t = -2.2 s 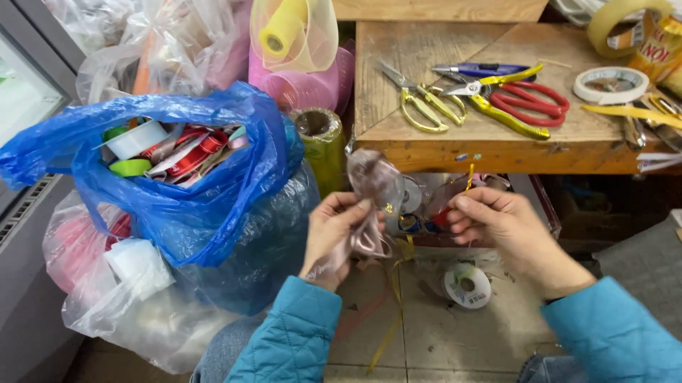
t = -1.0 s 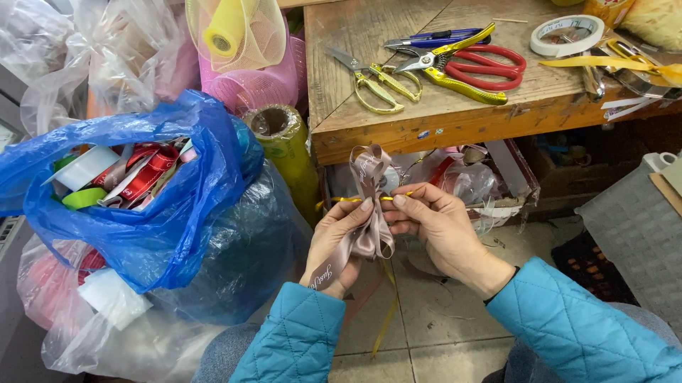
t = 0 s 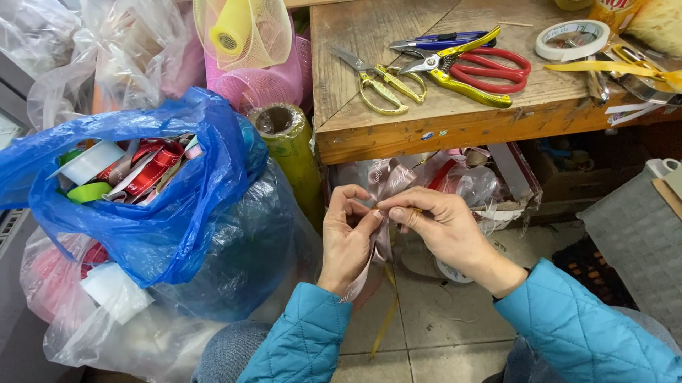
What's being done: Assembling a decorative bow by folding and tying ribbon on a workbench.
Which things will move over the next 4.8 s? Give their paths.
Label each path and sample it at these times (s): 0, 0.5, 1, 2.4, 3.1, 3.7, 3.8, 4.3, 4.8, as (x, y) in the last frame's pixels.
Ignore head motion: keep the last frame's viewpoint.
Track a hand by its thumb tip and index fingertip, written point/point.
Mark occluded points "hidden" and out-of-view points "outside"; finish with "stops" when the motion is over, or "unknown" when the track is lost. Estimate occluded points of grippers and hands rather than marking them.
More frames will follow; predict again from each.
dusty pink satin ribbon bow: (384, 207) (388, 210) (381, 204) (397, 245) (406, 233) (392, 204) (389, 204) (401, 206) (397, 204)
gold twist tie: (400, 212) (405, 198) (398, 201) (418, 204) (420, 207) (402, 206) (400, 206) (415, 212) (409, 226)
left hand: (380, 213)/(369, 200) (391, 207)/(385, 194) (376, 198)/(371, 191) (412, 227)/(404, 208) (412, 226)/(416, 218) (386, 207)/(390, 205) (383, 208)/(386, 203) (397, 219)/(401, 206) (391, 218)/(386, 205)
right hand: (391, 210)/(382, 204) (412, 191)/(403, 187) (409, 195)/(402, 192) (411, 206)/(406, 202) (414, 189)/(413, 188) (430, 187)/(428, 183) (417, 207)/(433, 167) (407, 213)/(404, 208) (419, 208)/(428, 184)

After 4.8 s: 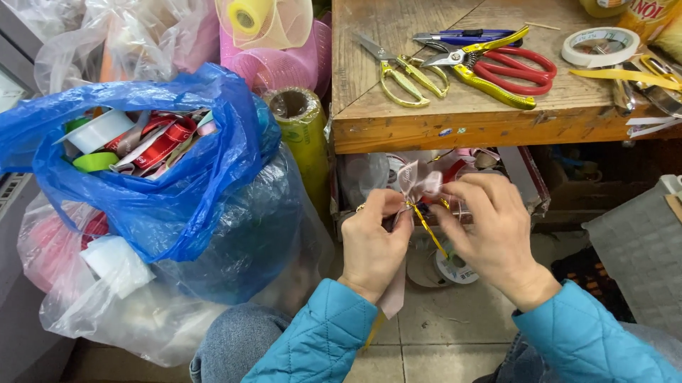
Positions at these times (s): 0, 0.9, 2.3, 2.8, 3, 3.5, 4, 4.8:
dusty pink satin ribbon bow: (413, 200) (420, 201) (429, 209) (415, 213) (417, 220) (413, 210) (405, 200) (424, 198)
gold twist tie: (424, 223) (427, 196) (431, 219) (418, 221) (422, 234) (417, 228) (412, 213) (424, 193)
left hand: (406, 214)/(402, 200) (411, 217)/(413, 207) (419, 228)/(426, 223) (409, 217)/(405, 208) (411, 221)/(405, 210) (407, 224)/(405, 214) (397, 201)/(390, 199) (395, 204)/(396, 203)
right hand: (435, 206)/(449, 182) (432, 203)/(431, 215) (435, 217)/(438, 226) (428, 216)/(421, 205) (424, 215)/(419, 213) (416, 218)/(415, 209) (490, 99)/(491, 96) (440, 208)/(437, 218)

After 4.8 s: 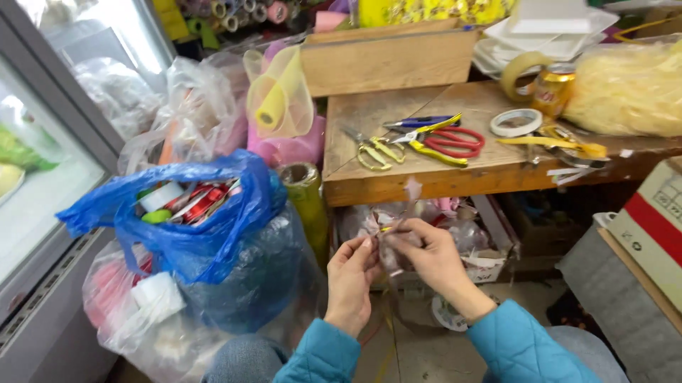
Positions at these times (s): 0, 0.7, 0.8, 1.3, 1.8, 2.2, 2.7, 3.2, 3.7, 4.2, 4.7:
dusty pink satin ribbon bow: (386, 232) (396, 232) (398, 240) (408, 251) (385, 238) (395, 242) (397, 243) (393, 239) (408, 236) (436, 214) (437, 208)
gold twist tie: (386, 229) (407, 239) (411, 231) (414, 230) (417, 228) (420, 231) (424, 236) (404, 220) (417, 217) (449, 191) (443, 183)
left hand: (369, 240)/(369, 239) (399, 237)/(393, 230) (406, 248)/(401, 231) (408, 255)/(403, 239) (398, 240)/(389, 232) (405, 246)/(394, 232) (409, 248)/(402, 238) (390, 243)/(387, 238) (402, 252)/(394, 240) (403, 258)/(397, 244) (379, 245)/(380, 234)
right hand: (393, 236)/(393, 244) (440, 237)/(424, 226) (452, 212)/(433, 205) (420, 229)/(420, 231) (399, 248)/(416, 235) (408, 232)/(410, 228) (410, 230)/(409, 233) (440, 209)/(434, 214) (409, 245)/(414, 242) (443, 216)/(447, 213) (453, 211)/(450, 208)

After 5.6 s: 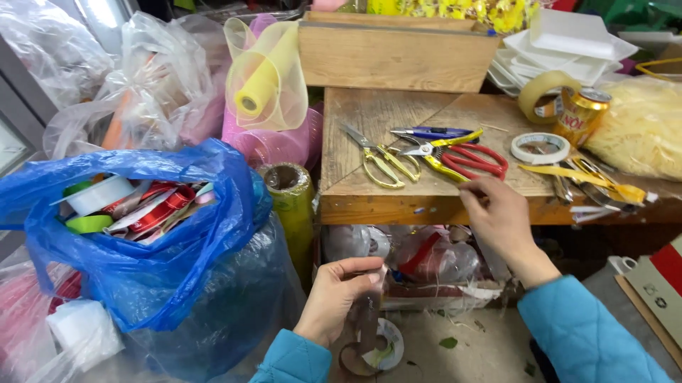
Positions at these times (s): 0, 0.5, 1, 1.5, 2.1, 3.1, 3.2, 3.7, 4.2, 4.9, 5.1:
dusty pink satin ribbon bow: hidden hidden hidden hidden hidden (313, 242) (314, 242) (333, 249) stops
gold-handled scissors: (380, 157) (378, 155) (447, 272) (428, 319) (425, 321) (416, 323) (412, 321) (410, 314) (410, 321) stops
long dusty pink printed ribbon: (365, 314) (340, 287) (348, 277) (368, 276) (370, 281) (363, 251) (366, 252) (378, 257) stops
left hand: (379, 278)/(384, 262) (343, 267)/(348, 240) (354, 270)/(345, 225) (373, 281)/(362, 224) (376, 284)/(366, 226) (363, 271)/(340, 213) (369, 272)/(344, 215) (385, 281)/(354, 221) stops
right hand: (462, 193)/(458, 189) (377, 160)/(399, 162) (441, 307)/(428, 275) (435, 340)/(415, 325) (429, 335)/(419, 332) (413, 320)/(396, 345) (431, 324)/(390, 338) (422, 308)/(392, 327) (417, 312)/(392, 343) stops

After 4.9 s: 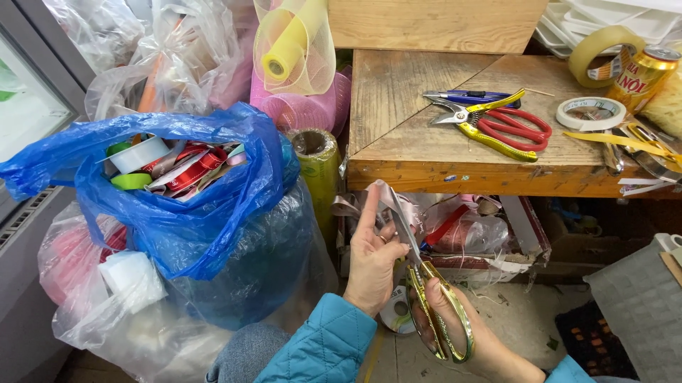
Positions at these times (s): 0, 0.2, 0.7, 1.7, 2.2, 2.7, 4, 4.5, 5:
dusty pink satin ribbon bow: (354, 211) (353, 211) (352, 208) (327, 222) outside hidden hidden hidden hidden
gold-handled scissors: (428, 281) (429, 281) (440, 282) (481, 236) (433, 382) (475, 292) hidden (423, 133) (423, 133)
long dusty pink printed ribbon: (405, 221) (404, 222) (382, 233) (452, 245) (440, 276) (428, 310) (371, 358) (434, 269) (591, 215)
left hand: (406, 246)/(377, 185) (407, 245)/(375, 185) (372, 210)/(340, 179) (322, 264)/(303, 224) outside (294, 320)/(299, 304) (338, 240)/(338, 231) (439, 253)/(454, 261) unknown
right hand: (430, 275)/(410, 306) (431, 275)/(407, 303) (447, 288)/(420, 302) (453, 261)/(469, 249) (349, 310)/(355, 297) (455, 293)/(471, 290) (380, 359)/(380, 357) (455, 286)/(438, 278) outside

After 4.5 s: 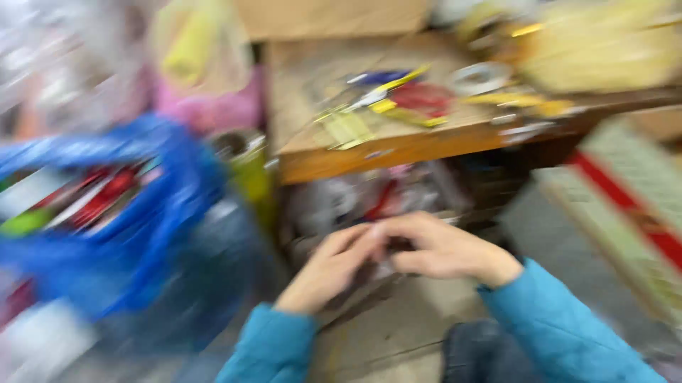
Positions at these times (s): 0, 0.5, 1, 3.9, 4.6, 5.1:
long dusty pink printed ribbon: (375, 250) (491, 168) (379, 233) (343, 221) (358, 215) (360, 217)
right hand: (396, 260)/(380, 258) (621, 92)/(614, 62) (397, 206)/(388, 203) unknown

